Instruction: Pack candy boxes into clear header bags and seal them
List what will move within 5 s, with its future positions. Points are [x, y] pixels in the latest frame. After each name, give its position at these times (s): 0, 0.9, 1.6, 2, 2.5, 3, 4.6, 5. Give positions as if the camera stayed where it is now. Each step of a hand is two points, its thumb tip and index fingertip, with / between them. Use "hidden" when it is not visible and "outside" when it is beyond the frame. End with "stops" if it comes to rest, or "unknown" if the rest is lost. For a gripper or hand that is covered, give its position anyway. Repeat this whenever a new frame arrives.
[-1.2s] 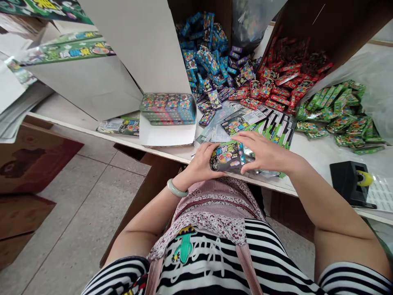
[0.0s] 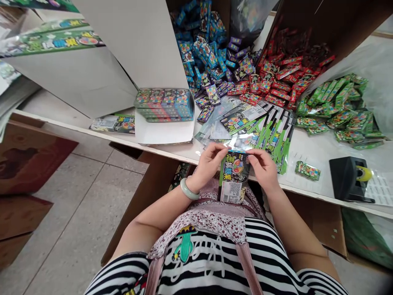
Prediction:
clear header bag with black printed card: [234, 176] [236, 177] [236, 173] [236, 172] [235, 173] [240, 175] hidden [82, 71]
left hand: [229, 152]/[227, 152] [235, 152]/[232, 157] [227, 150]/[228, 149] [228, 150]/[229, 148] [227, 150]/[227, 149] [237, 154]/[236, 153] unknown
right hand: [250, 155]/[247, 154] [247, 157]/[248, 160] [311, 153]/[306, 148] [311, 158]/[309, 160] [307, 157]/[308, 158] [270, 152]/[272, 155] unknown

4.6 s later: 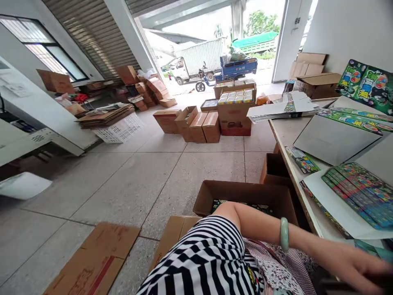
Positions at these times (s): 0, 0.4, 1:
clear header bag with black printed card: hidden [375, 146] outside

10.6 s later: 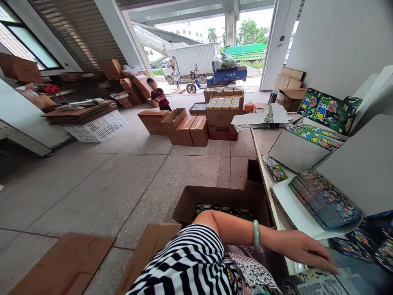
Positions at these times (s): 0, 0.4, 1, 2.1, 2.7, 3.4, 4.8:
left hand: [335, 281]/[335, 281] [349, 279]/[348, 270] [362, 291]/[342, 279] outside outside outside [362, 287]/[356, 259]

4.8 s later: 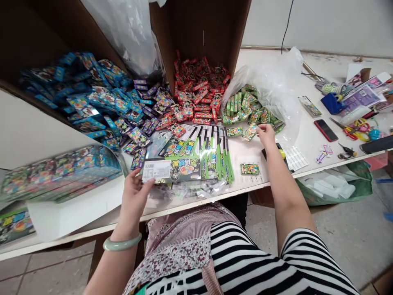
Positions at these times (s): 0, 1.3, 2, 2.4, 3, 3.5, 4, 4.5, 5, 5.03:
clear header bag with black printed card: [171, 170] [180, 171] [172, 178] [176, 181] [178, 176] [168, 174] [167, 173] [167, 178] [177, 179] [177, 180]
green candy box: [250, 132] [204, 165] [201, 181] [199, 176] hidden hidden hidden hidden hidden hidden
red candy box: hidden hidden hidden hidden hidden [215, 112] [211, 136] [208, 153] [198, 171] [198, 172]
left hand: [154, 177]/[142, 170] [177, 188]/[169, 157] [170, 194]/[160, 162] [173, 199]/[168, 166] [178, 194]/[167, 164] [171, 190]/[153, 161] [171, 192]/[152, 163] [169, 196]/[153, 167] [174, 197]/[164, 166] [174, 198]/[165, 166]
right hand: [256, 129]/[257, 127] [205, 175]/[194, 157] [207, 191]/[194, 175] [206, 187]/[191, 172] [191, 176]/[184, 165] [217, 117]/[217, 109] [218, 137]/[217, 131] [209, 160]/[205, 145] [207, 184]/[193, 171] [206, 183]/[192, 171]

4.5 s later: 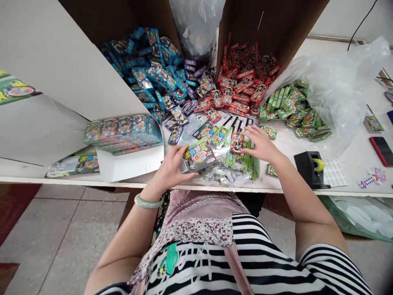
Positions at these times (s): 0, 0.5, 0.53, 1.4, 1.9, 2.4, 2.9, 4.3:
clear header bag with black printed card: [199, 156] [208, 159] [208, 160] [210, 164] [210, 157] [190, 172] [177, 174] [206, 163]
red candy box: [239, 143] [231, 157] [231, 157] [233, 159] [225, 152] hidden hidden hidden
purple candy box: [176, 134] [176, 134] [176, 134] [176, 134] [176, 134] [176, 134] [171, 135] [229, 158]
left hand: [197, 172]/[190, 143] [201, 175]/[200, 144] [202, 175]/[201, 144] [204, 180]/[205, 148] [207, 175]/[202, 145] [189, 198]/[184, 160] [178, 198]/[170, 163] [201, 181]/[200, 149]
right hand: [239, 149]/[237, 134] [237, 171]/[226, 156] [236, 170]/[226, 156] [237, 170]/[225, 158] [224, 163]/[220, 147] [182, 136]/[180, 134] [169, 137]/[172, 133] [234, 169]/[223, 158]

